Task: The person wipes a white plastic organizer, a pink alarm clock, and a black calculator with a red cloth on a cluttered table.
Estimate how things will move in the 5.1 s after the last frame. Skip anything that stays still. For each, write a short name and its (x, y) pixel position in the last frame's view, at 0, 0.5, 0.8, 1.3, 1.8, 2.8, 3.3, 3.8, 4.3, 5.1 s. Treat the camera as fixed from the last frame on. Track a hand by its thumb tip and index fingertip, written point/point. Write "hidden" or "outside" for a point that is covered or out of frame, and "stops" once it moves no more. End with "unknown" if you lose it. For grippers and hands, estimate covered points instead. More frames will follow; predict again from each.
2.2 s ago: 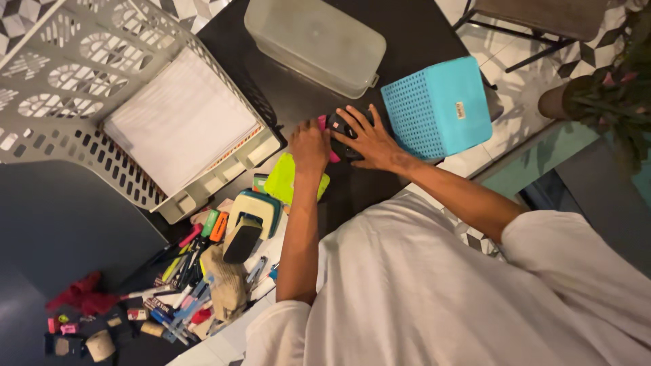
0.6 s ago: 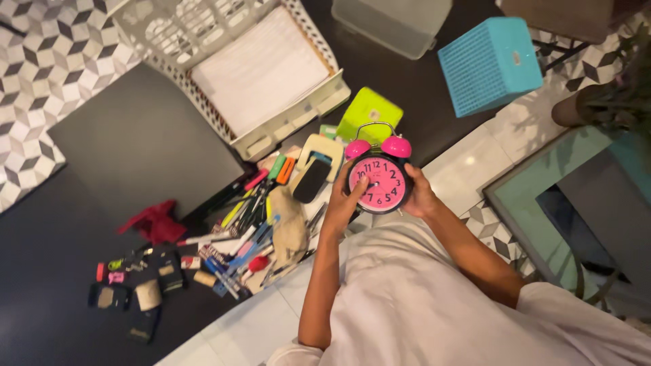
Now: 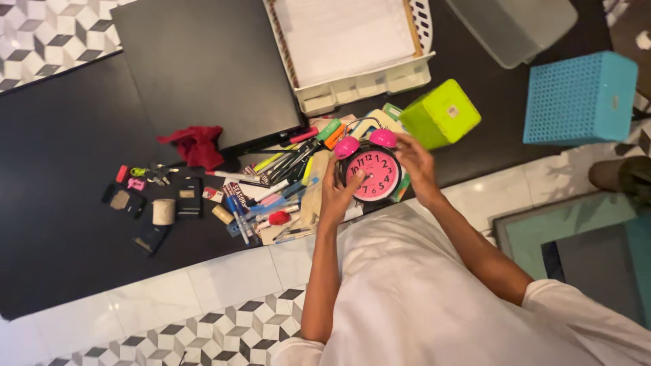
pink and black alarm clock: (370, 171) (381, 161) (375, 162) (345, 165) (303, 179) (219, 204) (216, 205) (225, 202) (213, 204) (230, 218)
red cloth: (196, 145) (196, 145) (196, 145) (196, 145) (196, 145) (196, 145) (222, 103) (250, 112) (246, 136) (230, 215)
left hand: (363, 173)/(349, 152) (383, 167)/(363, 144) (377, 169)/(356, 148) (308, 187)/(298, 165) (255, 199)/(263, 181) (208, 212)/(209, 194) (206, 214)/(205, 196) (214, 211)/(214, 194) (202, 210)/(201, 192) (217, 219)/(219, 200)
right hand: (397, 154)/(396, 135) (384, 145)/(379, 131) (376, 149)/(369, 133) (359, 161)/(371, 140) (312, 172)/(318, 155) (224, 142)/(224, 116) (244, 101)/(242, 84) (274, 107)/(264, 107) (262, 139)/(268, 132) (236, 224)/(225, 210)

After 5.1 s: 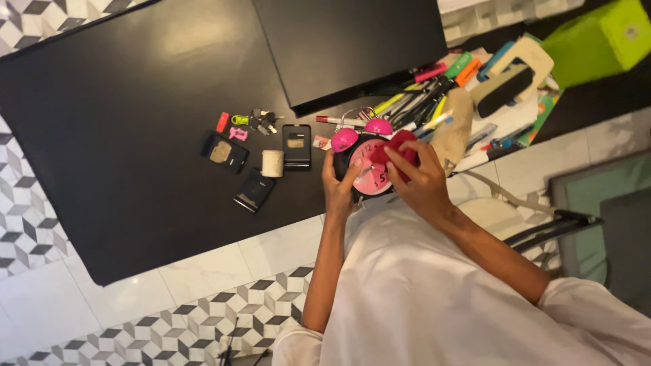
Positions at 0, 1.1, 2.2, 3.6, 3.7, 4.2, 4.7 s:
pink and black alarm clock: (366, 163) (473, 134) (544, 134) (543, 119) (544, 123) (547, 114) (562, 93)
red cloth: (397, 153) (538, 144) outside (617, 117) (617, 123) (620, 117) (639, 102)
left hand: (357, 162)/(346, 143) (465, 131)/(455, 106) (537, 129)/(521, 107) (548, 121)/(525, 100) (553, 122)/(527, 103) (557, 110)/(530, 95) (563, 90)/(531, 80)
right hand: (391, 165)/(387, 148) (491, 163)/(499, 142) (596, 141)/(615, 130) (570, 124)/(586, 113) (576, 123)/(592, 113) (575, 110)/(589, 97) (594, 94)/(602, 85)

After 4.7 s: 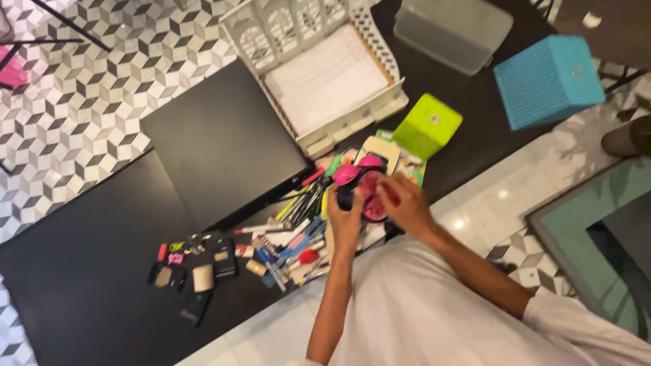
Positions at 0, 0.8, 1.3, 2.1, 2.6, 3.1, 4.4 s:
pink and black alarm clock: (365, 190) (382, 162) (370, 172) (357, 169) (376, 175) (415, 198) (443, 213)
red cloth: (388, 191) (399, 154) (384, 157) (374, 162) (391, 161) (437, 189) (472, 202)
left hand: (357, 190)/(346, 186) (378, 162)/(365, 161) (361, 170)/(350, 170) (352, 172)/(344, 174) (369, 177)/(359, 175) (412, 201)/(399, 196) (432, 223)/(414, 208)
right hand: (377, 188)/(378, 181) (390, 156)/(389, 148) (378, 156)/(375, 148) (365, 167)/(361, 158) (379, 163)/(376, 153) (430, 202)/(422, 185) (462, 218)/(455, 209)

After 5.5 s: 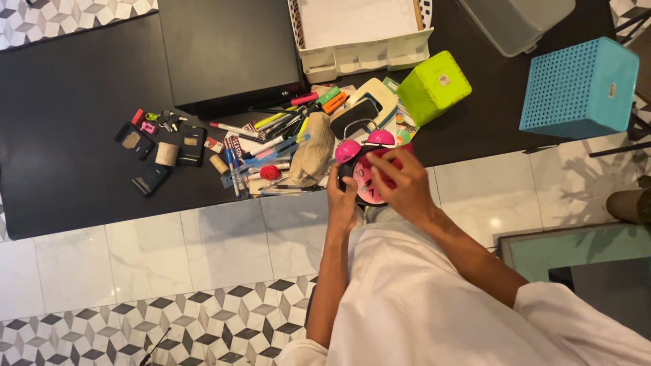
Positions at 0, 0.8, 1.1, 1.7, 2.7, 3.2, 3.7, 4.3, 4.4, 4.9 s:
pink and black alarm clock: (368, 171) (360, 175) (354, 169) (354, 171) (361, 170) (355, 171) (357, 166) (364, 170) (367, 175) (370, 173)
red cloth: (392, 164) (393, 159) (369, 181) (386, 162) (390, 168) (390, 152) (386, 169) (378, 153) (379, 148) (378, 154)
left hand: (349, 176)/(349, 159) (330, 179)/(333, 163) (329, 176)/(331, 162) (350, 179)/(332, 157) (372, 185)/(352, 158) (368, 186)/(345, 158) (374, 181)/(344, 149) (378, 189)/(348, 153) (380, 190)/(352, 155) (380, 191)/(356, 158)
right hand: (374, 170)/(370, 154) (382, 181)/(377, 172) (361, 208)/(352, 199) (372, 164)/(370, 151) (373, 162)/(370, 153) (375, 152)/(372, 145) (362, 172)/(361, 163) (368, 179)/(359, 170) (373, 173)/(361, 161) (377, 178)/(370, 177)

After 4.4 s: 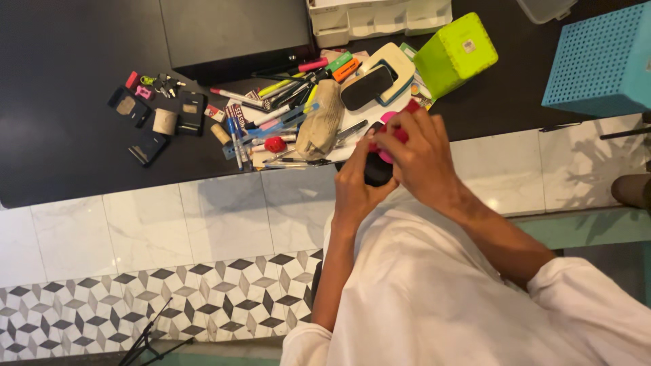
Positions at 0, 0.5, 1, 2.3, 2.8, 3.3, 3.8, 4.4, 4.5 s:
pink and black alarm clock: (382, 156) (385, 154) (387, 156) (376, 154) (370, 155) (380, 176) (368, 176) (380, 168) (379, 167)
red cloth: (399, 127) (399, 134) (406, 128) (425, 106) (395, 122) (418, 125) (406, 128) (422, 127) (419, 125)
left hand: (395, 172)/(369, 133) (395, 173)/(372, 137) (399, 174)/(375, 137) (389, 170)/(362, 139) (384, 170)/(360, 138) (374, 183)/(364, 150) (350, 170)/(346, 144) (367, 165)/(362, 142) (367, 165)/(361, 144)
right hand: (390, 155)/(379, 141) (395, 160)/(388, 159) (396, 143)/(396, 138) (405, 98)/(407, 89) (384, 124)/(387, 105) (396, 126)/(389, 127) (391, 127)/(386, 111) (429, 132)/(410, 120) (434, 144)/(414, 126)

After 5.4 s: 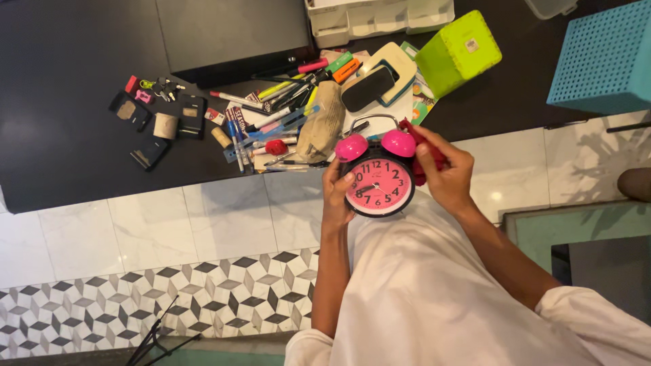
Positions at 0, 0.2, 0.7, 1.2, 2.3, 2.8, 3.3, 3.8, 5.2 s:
pink and black alarm clock: (377, 180) (390, 190) (366, 163) (362, 170) (354, 150) (353, 152) (377, 153) (372, 165) (346, 160)
red cloth: (425, 156) (419, 148) (406, 144) (408, 152) (387, 131) (387, 149) (408, 138) (399, 153) (378, 167)
left hand: (350, 174)/(355, 146) (359, 182)/(368, 153) (340, 165)/(338, 142) (330, 170)/(334, 147) (335, 160)/(320, 139) (328, 163)/(319, 143) (349, 158)/(353, 136) (348, 172)/(348, 134) (350, 172)/(320, 146)
right hand: (418, 145)/(415, 128) (432, 131)/(413, 133) (403, 160)/(397, 149) (395, 144)/(388, 139) (386, 159)/(381, 138) (387, 185)/(372, 169) (398, 159)/(408, 113) (394, 158)/(388, 135) (377, 199)/(361, 185)

